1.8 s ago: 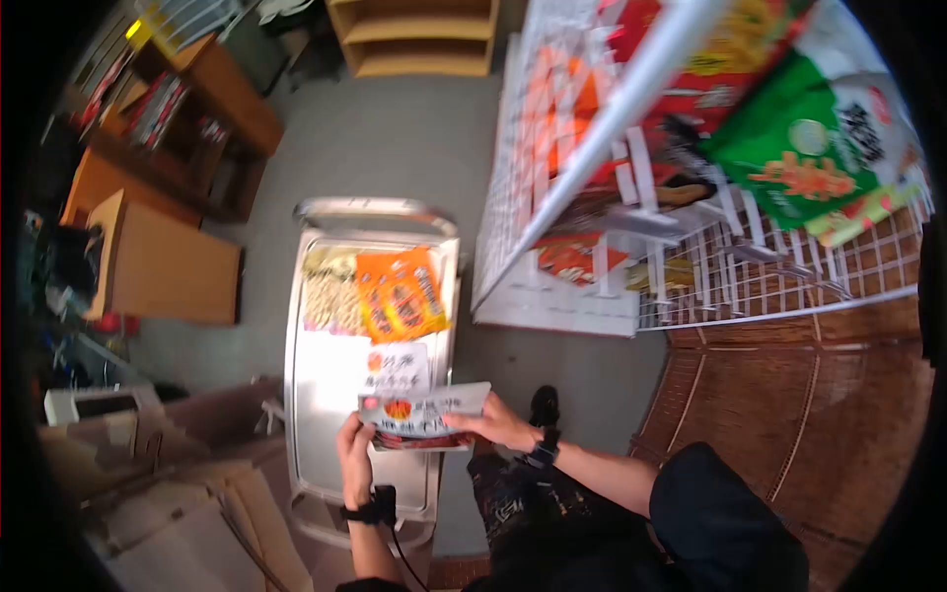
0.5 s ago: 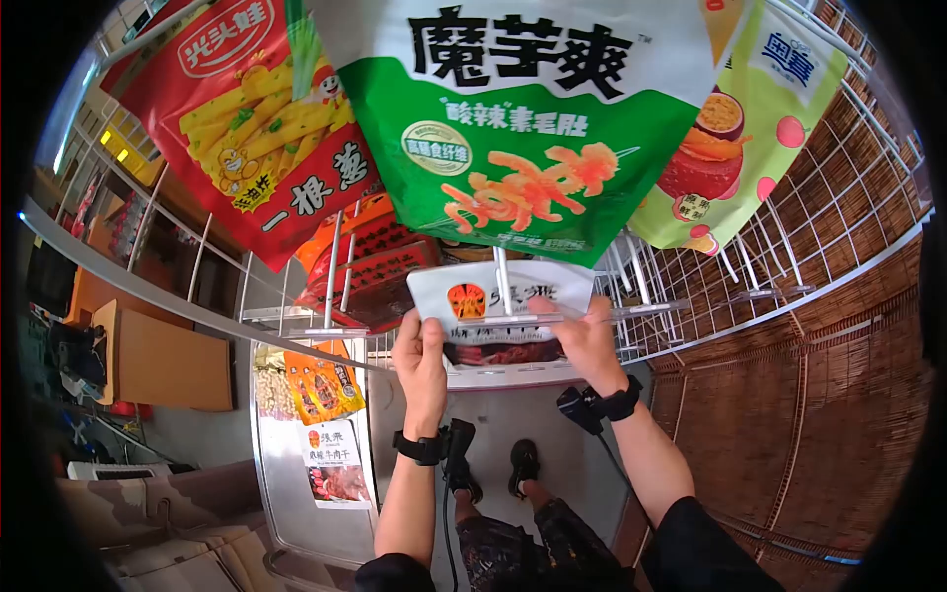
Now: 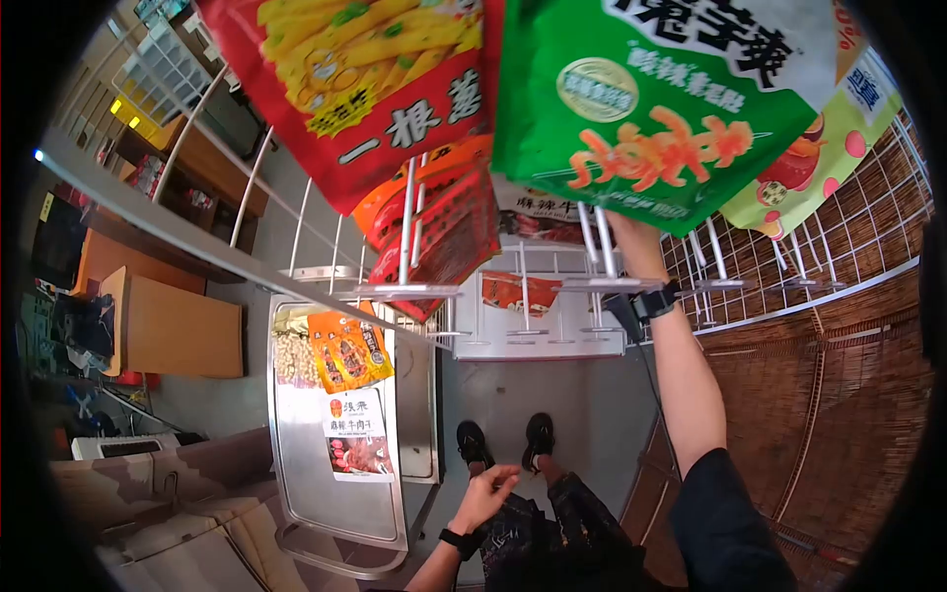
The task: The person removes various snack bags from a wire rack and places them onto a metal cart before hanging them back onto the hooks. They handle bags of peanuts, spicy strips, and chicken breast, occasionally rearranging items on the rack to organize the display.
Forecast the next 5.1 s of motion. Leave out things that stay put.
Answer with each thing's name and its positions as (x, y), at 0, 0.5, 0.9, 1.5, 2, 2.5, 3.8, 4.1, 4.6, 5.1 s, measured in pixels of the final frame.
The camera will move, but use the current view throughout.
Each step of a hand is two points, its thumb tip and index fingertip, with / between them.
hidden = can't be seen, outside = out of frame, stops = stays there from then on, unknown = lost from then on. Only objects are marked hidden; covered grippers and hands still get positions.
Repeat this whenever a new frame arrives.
white beef jerky bag: (542, 210) (572, 214) (557, 222) (557, 222) (557, 222) (557, 222) hidden hidden hidden hidden
white beef jerky bag: (357, 434) (353, 433) (371, 432) (441, 454) (574, 330) (575, 307) (548, 224) (562, 220) stops
left hand: (515, 478)/(515, 467) (338, 446)/(338, 445) (337, 435)/(324, 432) (385, 463)/(386, 447) (535, 308)/(537, 297) (532, 292)/(528, 279) (464, 499)/(458, 492) (405, 498)/(404, 495) (334, 393)/(340, 400) (376, 364)/(373, 393)
right hand: (600, 204)/(607, 186) (632, 214)/(632, 198) (612, 293)/(628, 273) (459, 449)/(462, 423) (618, 317)/(612, 307) (624, 291)/(616, 276) (604, 210)/(617, 189) (620, 257)/(636, 240) (553, 487)/(556, 476) (533, 490)/(535, 481)

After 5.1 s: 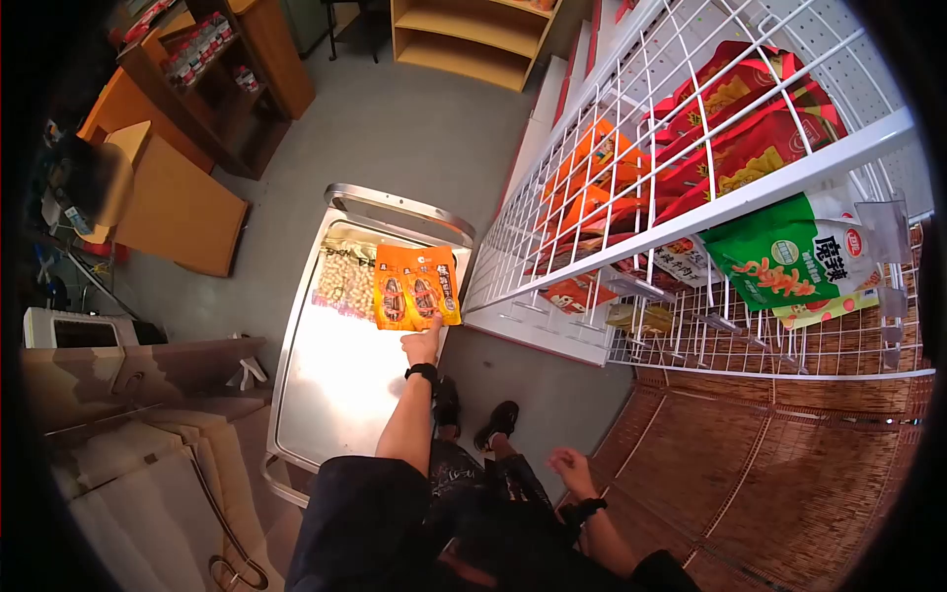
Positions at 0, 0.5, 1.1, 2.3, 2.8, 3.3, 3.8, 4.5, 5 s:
orange snack pouch: (428, 287) (429, 290) (570, 414) (716, 333) (716, 300) hidden hidden hidden hidden
orange snack pouch: (391, 289) (391, 289) (391, 289) (391, 289) (391, 289) (391, 289) (391, 289) (438, 345) (632, 379)
left hand: (439, 313)/(415, 339) (436, 312)/(426, 319) (539, 444)/(537, 416) (706, 316)/(707, 313) (552, 403)/(537, 394) (449, 446)/(445, 444) (386, 328)/(383, 337) (396, 380)/(389, 387) (581, 416)/(580, 410)
right hand: (553, 458)/(553, 451) (560, 465)/(559, 459) (595, 425)/(587, 402) (739, 328)/(730, 318) (727, 286)/(733, 276) (701, 273)/(701, 263) (685, 365)/(691, 355) (506, 388)/(506, 374) (656, 377)/(647, 359)

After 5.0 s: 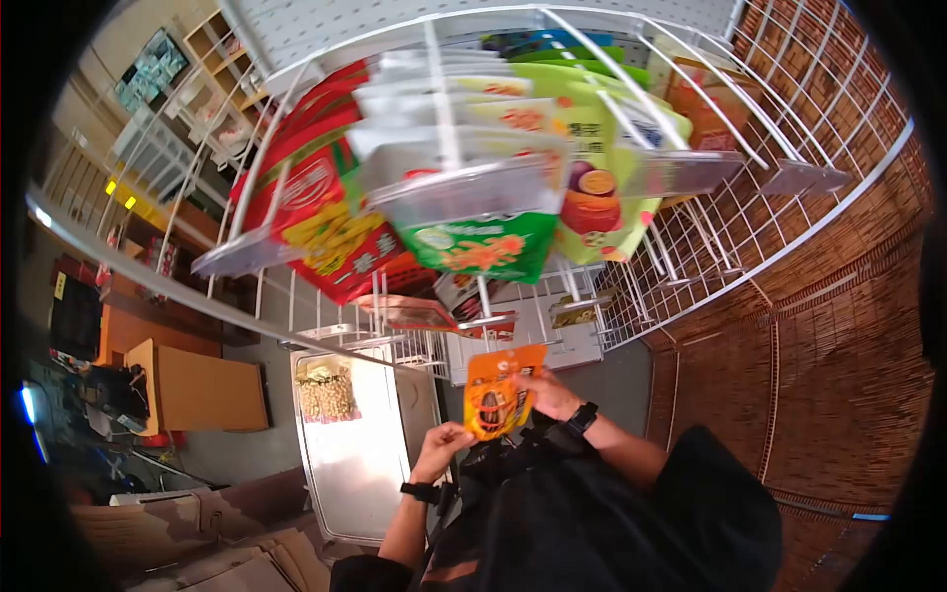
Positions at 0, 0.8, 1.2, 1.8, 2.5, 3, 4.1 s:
orange snack pouch: (500, 392) (561, 313) (548, 292) (543, 267) hidden hidden hidden
clear bag of peanuts: (337, 391) (337, 391) (337, 391) (337, 391) (337, 393) (345, 404) (566, 320)
left hand: (471, 439)/(471, 434) (459, 491)/(458, 492) (471, 502)/(469, 502) (447, 503)/(448, 503) (336, 409)/(341, 420) (346, 428)/(339, 426) (473, 462)/(467, 457)
right hand: (513, 383)/(502, 369) (579, 306)/(571, 297) (571, 286)/(564, 281) (564, 267)/(566, 252) (574, 428)/(576, 418) (539, 431)/(538, 422) (575, 308)/(571, 301)

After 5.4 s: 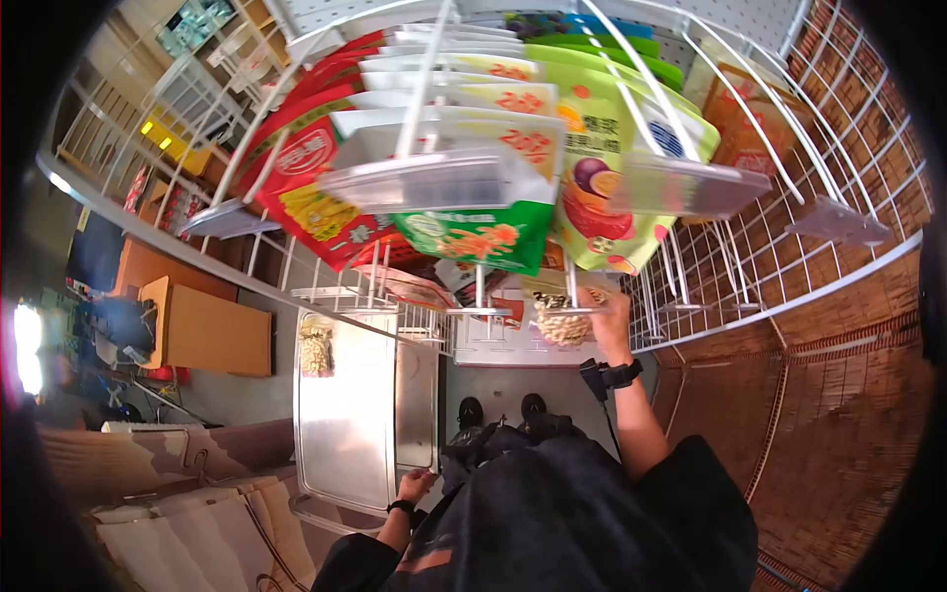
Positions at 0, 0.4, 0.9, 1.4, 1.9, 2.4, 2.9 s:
clear bag of peanuts: (565, 315) (564, 280) (553, 281) stops
clear bag of peanuts: (315, 348) (315, 348) (315, 348) (318, 346) (327, 398) (518, 391) (557, 335)
left hand: (429, 471)/(431, 472) (398, 459)/(398, 457) (332, 391)/(326, 396) (332, 364)/(301, 343) (324, 416)/(326, 397) (515, 417)/(518, 401) (537, 321)/(543, 316)
right hand: (577, 291)/(576, 284) (591, 260)/(593, 246) (587, 376)/(599, 365) (564, 462)/(570, 455) (469, 414)/(470, 404) (532, 361)/(524, 360) (583, 312)/(576, 306)

